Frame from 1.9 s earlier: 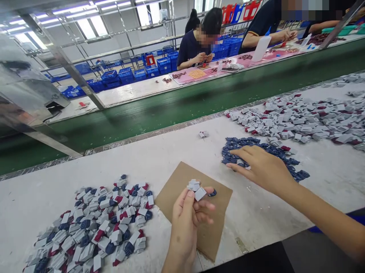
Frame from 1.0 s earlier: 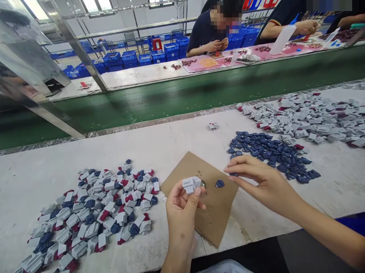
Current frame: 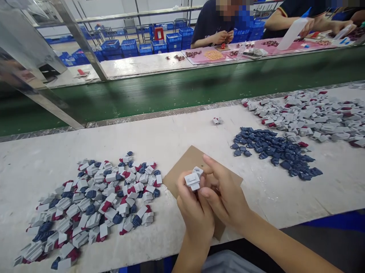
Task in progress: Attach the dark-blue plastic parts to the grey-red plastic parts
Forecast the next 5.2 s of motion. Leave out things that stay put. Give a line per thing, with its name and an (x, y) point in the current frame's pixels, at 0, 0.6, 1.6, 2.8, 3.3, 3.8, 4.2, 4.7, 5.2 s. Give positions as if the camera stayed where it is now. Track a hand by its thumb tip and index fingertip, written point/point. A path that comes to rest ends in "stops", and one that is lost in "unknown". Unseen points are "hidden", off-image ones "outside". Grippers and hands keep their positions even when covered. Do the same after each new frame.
grey-red plastic part: (193, 179) (186, 177) (191, 190) (196, 181) (198, 194) hidden hidden hidden hidden
dark-blue plastic part: hidden (200, 186) (203, 182) (209, 178) hidden hidden hidden hidden hidden
grey-red plastic part: (217, 121) (217, 121) (217, 121) (217, 121) (217, 121) (213, 128) (200, 178) (165, 172) (169, 189)
left hand: (197, 180)/(190, 175) (191, 178)/(187, 175) (198, 191)/(192, 182) (204, 183)/(204, 177) (190, 196)/(189, 185) (144, 188)/(116, 171) (208, 178)/(208, 177) (171, 172)/(162, 177) (173, 189)/(165, 193)
right hand: (205, 189)/(203, 159) (204, 191)/(195, 183) (214, 181)/(205, 179) (228, 139)/(208, 137) (207, 144)/(186, 167) (209, 134)/(208, 124) (216, 188)/(203, 164) (236, 155)/(233, 152) (244, 165)/(244, 167)

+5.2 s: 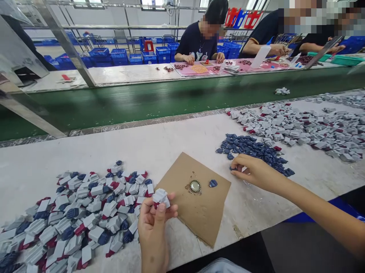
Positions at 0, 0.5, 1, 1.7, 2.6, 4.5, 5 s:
grey-red plastic part: (161, 199) (162, 198) (168, 198) (168, 201) (187, 211) hidden hidden
dark-blue plastic part: (233, 168) (234, 168) (201, 188) (195, 185) (197, 200) hidden hidden
dark-blue plastic part: hidden hidden hidden hidden hidden (251, 159) (260, 160)
left hand: (165, 199)/(157, 203) (167, 198)/(158, 203) (170, 200)/(165, 201) (171, 204)/(166, 200) (199, 212)/(189, 206) (217, 120)/(215, 114) (237, 94)/(235, 89)
right hand: (231, 170)/(232, 171) (246, 169)/(229, 170) (203, 188)/(199, 190) (201, 185)/(198, 190) (205, 203)/(200, 204) (264, 165)/(252, 159) unknown

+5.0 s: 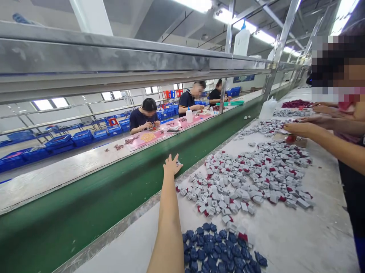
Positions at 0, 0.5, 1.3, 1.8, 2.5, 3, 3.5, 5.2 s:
grey-red plastic part: (178, 163) (176, 212) outside hidden hidden hidden hidden hidden
left hand: (180, 164)/(177, 158) (181, 214)/(179, 204) unknown

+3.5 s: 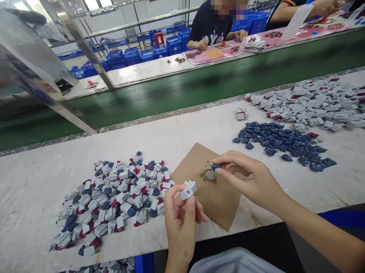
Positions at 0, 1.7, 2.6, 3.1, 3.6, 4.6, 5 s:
grey-red plastic part: (241, 115) (241, 115) (241, 115) (241, 115) (241, 115) (233, 129) (203, 179)
dark-blue plastic part: hidden hidden hidden hidden (288, 151) (285, 154) (236, 178)
pile of assembled grey, red and blue parts: (111, 201) (111, 201) (121, 190) (111, 192) (114, 193) (109, 197) (109, 197)
left hand: (192, 196)/(184, 190) (151, 187)/(142, 176) (170, 172)/(171, 173) (143, 176)/(144, 171) (159, 198)/(167, 175) (245, 129)/(236, 125) (214, 182)/(207, 176)
right hand: (218, 168)/(211, 165) (267, 148)/(265, 138) (271, 151)/(267, 146) unknown

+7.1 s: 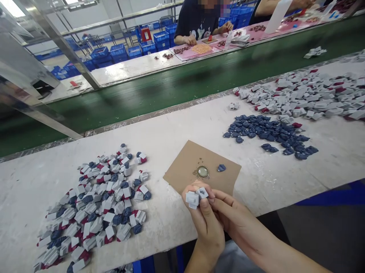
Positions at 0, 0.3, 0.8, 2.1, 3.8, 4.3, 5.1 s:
dark-blue plastic part: hidden hidden (208, 186) (199, 184) hidden hidden hidden
grey-red plastic part: (233, 106) (233, 106) (233, 106) (233, 106) (233, 106) (234, 108) (168, 179)
dark-blue plastic part: hidden hidden hidden hidden (279, 144) (289, 139) (218, 172)
left hand: (200, 199)/(205, 195) (205, 197)/(210, 194) (205, 190)/(201, 186) (200, 193)/(189, 191) (213, 136)/(212, 117) (242, 104)/(237, 102) (167, 179)/(168, 173)
right hand: (208, 195)/(200, 197) (209, 193)/(208, 195) (208, 192)/(201, 185) (204, 183)/(197, 180) (282, 146)/(275, 142) (287, 140)/(279, 134) (215, 176)/(207, 170)

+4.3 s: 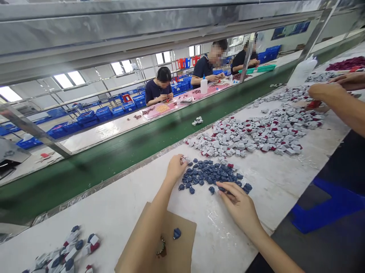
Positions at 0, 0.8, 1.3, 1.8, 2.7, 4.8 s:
grey-red plastic part: (186, 160) outside outside outside outside hidden
dark-blue plastic part: (222, 189) (163, 251) (151, 250) (150, 252) outside hidden
small bunch of grey-red plastic parts: (197, 121) (197, 121) (197, 121) (197, 121) (197, 121) (162, 174)
left hand: (188, 159)/(186, 156) outside/(111, 270) outside outside outside unknown
right hand: (220, 191)/(216, 184) (157, 261)/(156, 249) (153, 253)/(150, 247) (150, 251)/(155, 251) outside (159, 184)/(155, 167)

